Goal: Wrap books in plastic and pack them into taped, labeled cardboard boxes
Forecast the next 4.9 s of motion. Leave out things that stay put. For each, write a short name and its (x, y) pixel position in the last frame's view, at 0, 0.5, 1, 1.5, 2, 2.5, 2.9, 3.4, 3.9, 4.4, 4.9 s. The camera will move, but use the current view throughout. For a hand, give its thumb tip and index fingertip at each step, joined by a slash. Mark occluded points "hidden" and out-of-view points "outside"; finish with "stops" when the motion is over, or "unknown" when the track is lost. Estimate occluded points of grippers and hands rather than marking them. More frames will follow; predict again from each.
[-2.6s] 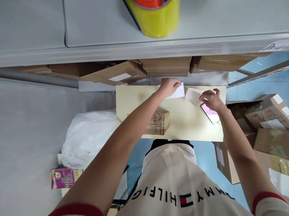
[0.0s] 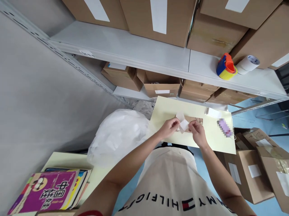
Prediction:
white adhesive label: (184, 125) (189, 112) (189, 117) (187, 121) (194, 121) (192, 130) (190, 126) stops
label backing paper: (180, 118) (167, 105) hidden hidden hidden hidden hidden hidden hidden hidden hidden
left hand: (181, 124)/(178, 127) (159, 103)/(157, 102) (165, 95)/(160, 89) (180, 124)/(181, 125) (186, 121)/(183, 123) (184, 130)/(182, 132) (181, 126)/(177, 123) (180, 125)/(177, 122) (179, 126)/(177, 122) (179, 124)/(179, 122) (182, 136)/(187, 127)
right hand: (188, 123)/(188, 127) (199, 115)/(200, 120) (196, 116)/(196, 120) (190, 125)/(189, 122) (203, 129)/(202, 127) (201, 132)/(199, 133) (196, 126)/(195, 127) (195, 126)/(194, 126) (194, 127)/(193, 126) (195, 127)/(194, 124) (191, 135)/(192, 125)

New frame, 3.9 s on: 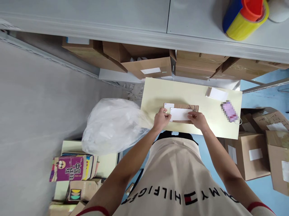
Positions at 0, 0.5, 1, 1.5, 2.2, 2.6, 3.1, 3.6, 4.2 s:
small taped cardboard box: (181, 113) (181, 113) (181, 113) (181, 113) (213, 119) (282, 126) (285, 130) hidden hidden
white adhesive label: (181, 115) (182, 114) (181, 115) (182, 115) (214, 122) (277, 127) (284, 130) hidden hidden
left hand: (170, 116)/(167, 112) (169, 114)/(170, 111) (173, 127)/(179, 117) (167, 115)/(163, 104) (201, 114)/(199, 104) (287, 116)/(287, 104) outside (245, 130)/(238, 104) (121, 173)/(118, 163)
right hand: (188, 116)/(187, 114) (189, 117)/(188, 112) (184, 126)/(185, 114) (195, 119)/(199, 112) (229, 128)/(234, 120) (279, 140)/(281, 135) outside (255, 129)/(263, 113) (135, 161)/(135, 148)

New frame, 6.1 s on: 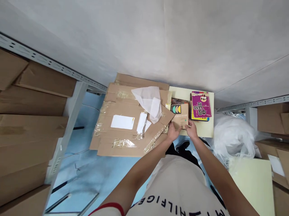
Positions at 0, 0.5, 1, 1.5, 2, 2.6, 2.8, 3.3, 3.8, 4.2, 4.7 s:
tan book with colorful semicircles: (180, 116) (204, 126) (286, 201) outside outside outside outside outside outside outside outside
left hand: (181, 127)/(176, 122) (190, 128)/(187, 125) (241, 180)/(235, 168) outside/(266, 213) outside/(264, 208) outside/(273, 209) outside/(275, 213) outside outside outside outside
right hand: (185, 124)/(186, 121) (205, 136)/(205, 132) (256, 193)/(250, 184) outside outside outside outside outside outside outside outside

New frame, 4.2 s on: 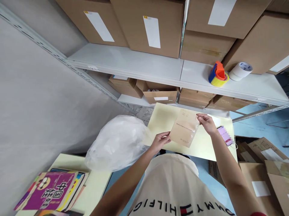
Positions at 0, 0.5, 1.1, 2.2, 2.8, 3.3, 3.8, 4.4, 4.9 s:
tan book with colorful semicircles: (185, 128) (187, 129) (189, 127) (182, 123) (162, 118) (161, 118) (161, 115) stops
left hand: (171, 136)/(172, 132) (174, 137)/(173, 135) (180, 133)/(179, 131) (171, 127)/(172, 121) (155, 123)/(157, 118) (152, 126)/(155, 121) (152, 123)/(155, 118) (169, 111)/(171, 108) unknown
right hand: (197, 117)/(196, 116) (199, 117)/(197, 113) (195, 117)/(193, 115) (190, 129)/(191, 121) (166, 122)/(169, 118) (165, 126)/(167, 122) (165, 123)/(167, 119) (194, 106)/(196, 104) (221, 75)/(219, 77)

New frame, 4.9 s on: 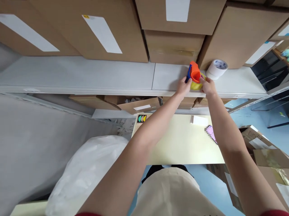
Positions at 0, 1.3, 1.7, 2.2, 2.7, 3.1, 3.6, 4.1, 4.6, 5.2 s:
orange and blue tape dispenser with yellow tape: (195, 77) (198, 138) (198, 138) (198, 137) (198, 140) stops
translucent plastic wrapping sheet: hidden hidden hidden hidden hidden (101, 185) (90, 187) (41, 199) (74, 159) (162, 143)
right hand: (199, 77)/(198, 79) (201, 144)/(203, 138) (201, 145)/(203, 138) (197, 143)/(197, 138) (138, 166)/(134, 164) (114, 182)/(109, 183) (92, 183)/(88, 189) (45, 189)/(48, 174) (66, 170)/(84, 162) (187, 120)/(192, 125)

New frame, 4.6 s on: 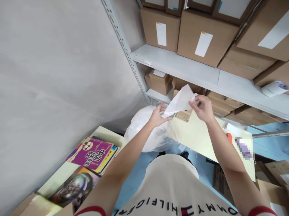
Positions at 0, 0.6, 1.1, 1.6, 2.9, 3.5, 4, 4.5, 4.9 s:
translucent plastic wrapping sheet: (180, 101) (215, 121) (208, 127) (195, 135) (193, 138) (195, 138) (193, 137) stops
left hand: (172, 117)/(166, 103) (189, 124)/(186, 113) (183, 112)/(179, 115) (181, 129)/(175, 126) (184, 133)/(185, 134) (187, 136)/(189, 133) (181, 140)/(179, 125) (178, 115)/(177, 113) (180, 114)/(181, 112)
right hand: (190, 101)/(191, 103) (241, 112)/(243, 118) (233, 124)/(233, 128) (214, 136)/(215, 141) (203, 150)/(202, 143) (203, 147)/(204, 140) (204, 150)/(210, 140) (189, 119)/(189, 118) (190, 116)/(190, 114)

